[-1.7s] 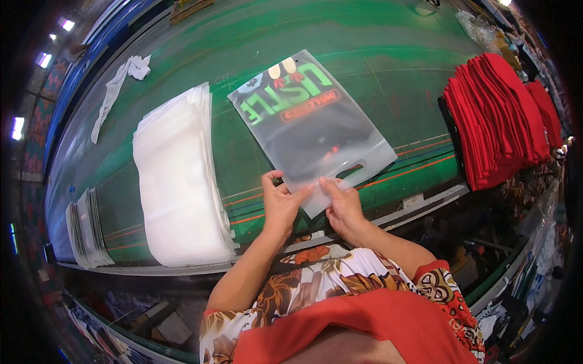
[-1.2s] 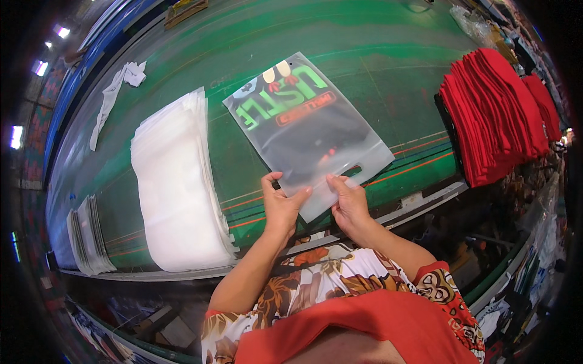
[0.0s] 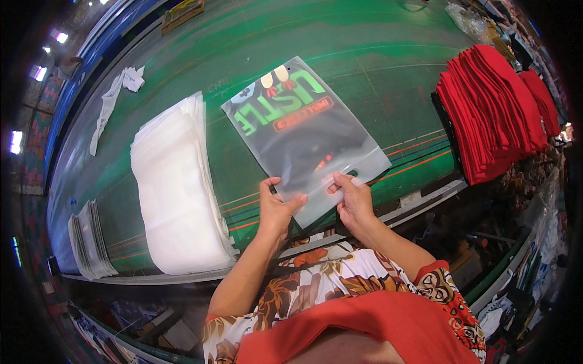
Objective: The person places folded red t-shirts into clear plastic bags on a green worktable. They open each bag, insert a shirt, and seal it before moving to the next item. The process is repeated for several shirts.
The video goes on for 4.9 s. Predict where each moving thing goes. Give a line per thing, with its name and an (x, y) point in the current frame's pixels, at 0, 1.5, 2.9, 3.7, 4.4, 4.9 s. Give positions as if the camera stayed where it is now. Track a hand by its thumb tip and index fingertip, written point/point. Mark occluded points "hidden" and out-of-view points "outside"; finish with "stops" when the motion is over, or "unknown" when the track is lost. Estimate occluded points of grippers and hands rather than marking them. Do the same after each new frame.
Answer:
left hand: (306, 197)/(280, 180) (301, 199)/(278, 181) (295, 204)/(271, 181) (271, 189)/(253, 162) (344, 211)/(332, 176) (297, 216)/(282, 186)
right hand: (336, 173)/(338, 177) (351, 164)/(352, 163) (365, 158)/(366, 156) (360, 161)/(364, 164) (345, 184)/(338, 171) (350, 176)/(337, 167)

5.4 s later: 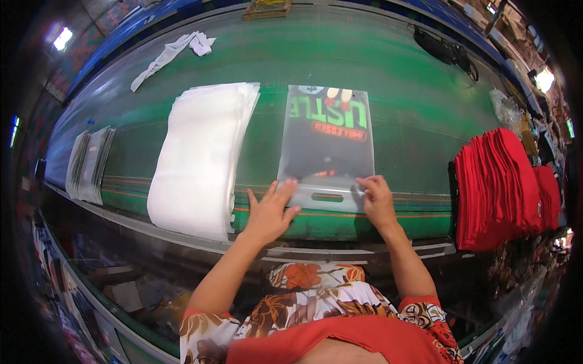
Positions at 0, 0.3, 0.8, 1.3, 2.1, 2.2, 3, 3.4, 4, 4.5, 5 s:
black printed t-shirt in clear bag: (327, 146) (326, 145) (330, 156) (330, 163) (231, 185) (197, 201) (108, 192) (89, 173) (95, 166) stops
left hand: (296, 208)/(288, 183) (283, 160)/(269, 153) (293, 164)/(302, 163) (292, 159)/(288, 155) (212, 194)/(201, 161) (180, 207)/(171, 175) (101, 195)/(99, 179) (84, 175)/(83, 162) (87, 165)/(89, 153) (87, 162)/(90, 155) (98, 183)/(99, 172)
right hand: (367, 193)/(359, 179) (374, 165)/(382, 151) (380, 170)/(374, 162) (372, 152)/(370, 149) (279, 186)/(279, 148) (238, 199)/(237, 161) (118, 183)/(121, 159) (100, 173)/(97, 153) (104, 168)/(107, 156) (103, 167)/(105, 156) (132, 210)/(137, 206)

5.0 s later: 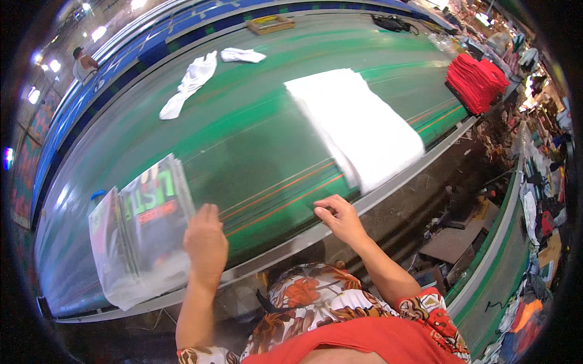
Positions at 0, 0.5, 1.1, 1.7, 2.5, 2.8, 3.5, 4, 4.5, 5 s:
clear plastic bag with handle: hidden (364, 126) (364, 126) (373, 120) (414, 102) (421, 99) (434, 85) stops
left hand: (217, 226)/(213, 207) (372, 176)/(369, 155) (372, 178)/(365, 160) (363, 169)/(346, 158) (355, 174)/(341, 170) (350, 177)/(336, 172) (411, 140)/(411, 133) (418, 136)/(421, 128) (432, 124)/(434, 117) (487, 98)/(483, 94)
right hand: (317, 210)/(317, 205) (417, 202)/(414, 197) (415, 140)/(415, 133) (402, 128)/(405, 129) (426, 100)/(426, 101) (431, 99)/(430, 101) (453, 98)/(451, 97) (484, 86)/(485, 82) (485, 90)/(482, 79) (490, 75)/(489, 66)

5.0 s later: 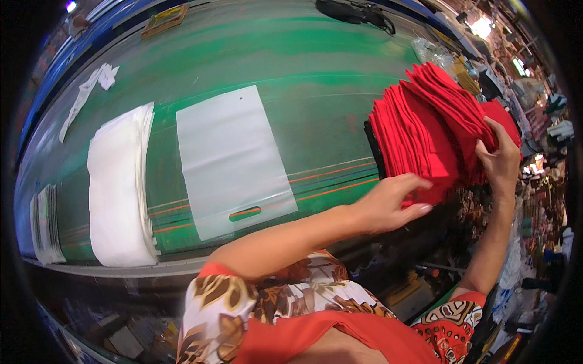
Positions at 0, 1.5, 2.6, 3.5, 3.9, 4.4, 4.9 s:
small stack of folded red t-shirts: (453, 109) (453, 141) (330, 142) (340, 144) (342, 146) (337, 148) (337, 148)
folded red t-shirt: hidden (462, 134) (332, 138) (336, 143) stops
left hand: (421, 206)/(423, 185) (429, 58)/(440, 80) (279, 104)/(302, 106) (305, 118)/(300, 106) (301, 123)/(297, 114) (248, 138)/(233, 122) (202, 201)/(192, 182)
right hand: (479, 140)/(483, 118) (487, 196)/(472, 184) (327, 213)/(369, 194) (332, 189)/(358, 183) (334, 194)/(355, 188) (345, 213)/(359, 204) (326, 200)/(331, 193)

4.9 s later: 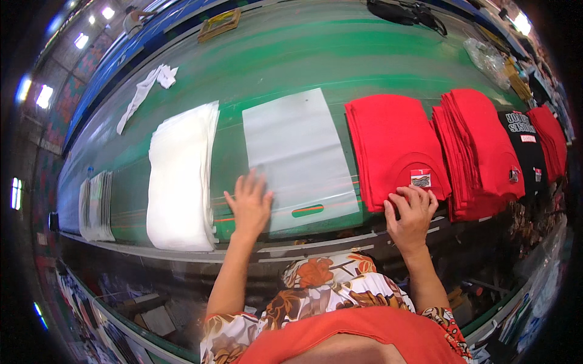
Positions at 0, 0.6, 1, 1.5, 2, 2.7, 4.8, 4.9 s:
clear plastic bag with handle: (299, 159) (299, 159) (299, 159) (299, 159) (299, 159) (299, 159) (274, 142) (272, 141)
folded red t-shirt: (399, 147) (397, 152) (382, 155) (404, 133) (400, 149) (310, 129) (343, 200) (345, 198)
left hand: (267, 194)/(259, 176) (281, 178)/(274, 161) (342, 124)/(340, 113) (361, 110)/(363, 100) (384, 152)/(379, 114) (280, 152)/(262, 114) (274, 197)/(279, 190) (272, 196)/(277, 189)
right hand: (388, 203)/(393, 195) (418, 122)/(414, 114) (409, 109)/(405, 100) (442, 93)/(446, 88) (434, 130)/(443, 106) (364, 122)/(366, 97) (410, 247)/(410, 233) (413, 249)/(412, 236)

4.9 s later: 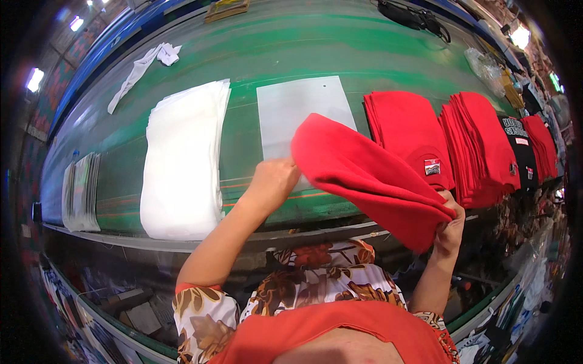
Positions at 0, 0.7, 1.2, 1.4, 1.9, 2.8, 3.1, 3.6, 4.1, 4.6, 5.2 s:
clear plastic bag with handle: (296, 118) (308, 118) (315, 111) (310, 118) (315, 129) (303, 129) (305, 133) (304, 135) (304, 140) (307, 142) (292, 141)
folded red t-shirt: (372, 178) (337, 192) (361, 177) (357, 166) (322, 120) (296, 125) (299, 129) (295, 126) (295, 123) (298, 127) (288, 123)
left hand: (292, 176)/(297, 168) (287, 170)/(295, 142) (280, 166)/(298, 132) (295, 174)/(312, 144) (351, 212)/(387, 177) (317, 231)/(347, 178) (331, 214)/(355, 181) (321, 231)/(350, 189) (273, 172)/(264, 151) (270, 138)/(253, 128) (254, 132)/(239, 125)
right hand: (439, 224)/(434, 214) (403, 233)/(407, 222) (408, 213)/(415, 200) (397, 210)/(403, 196) (348, 173)/(351, 164) (311, 176)/(305, 157) (310, 176)/(306, 154) (303, 165)/(297, 142) (312, 188)/(307, 164) (365, 186)/(367, 187) (342, 138)/(346, 121)

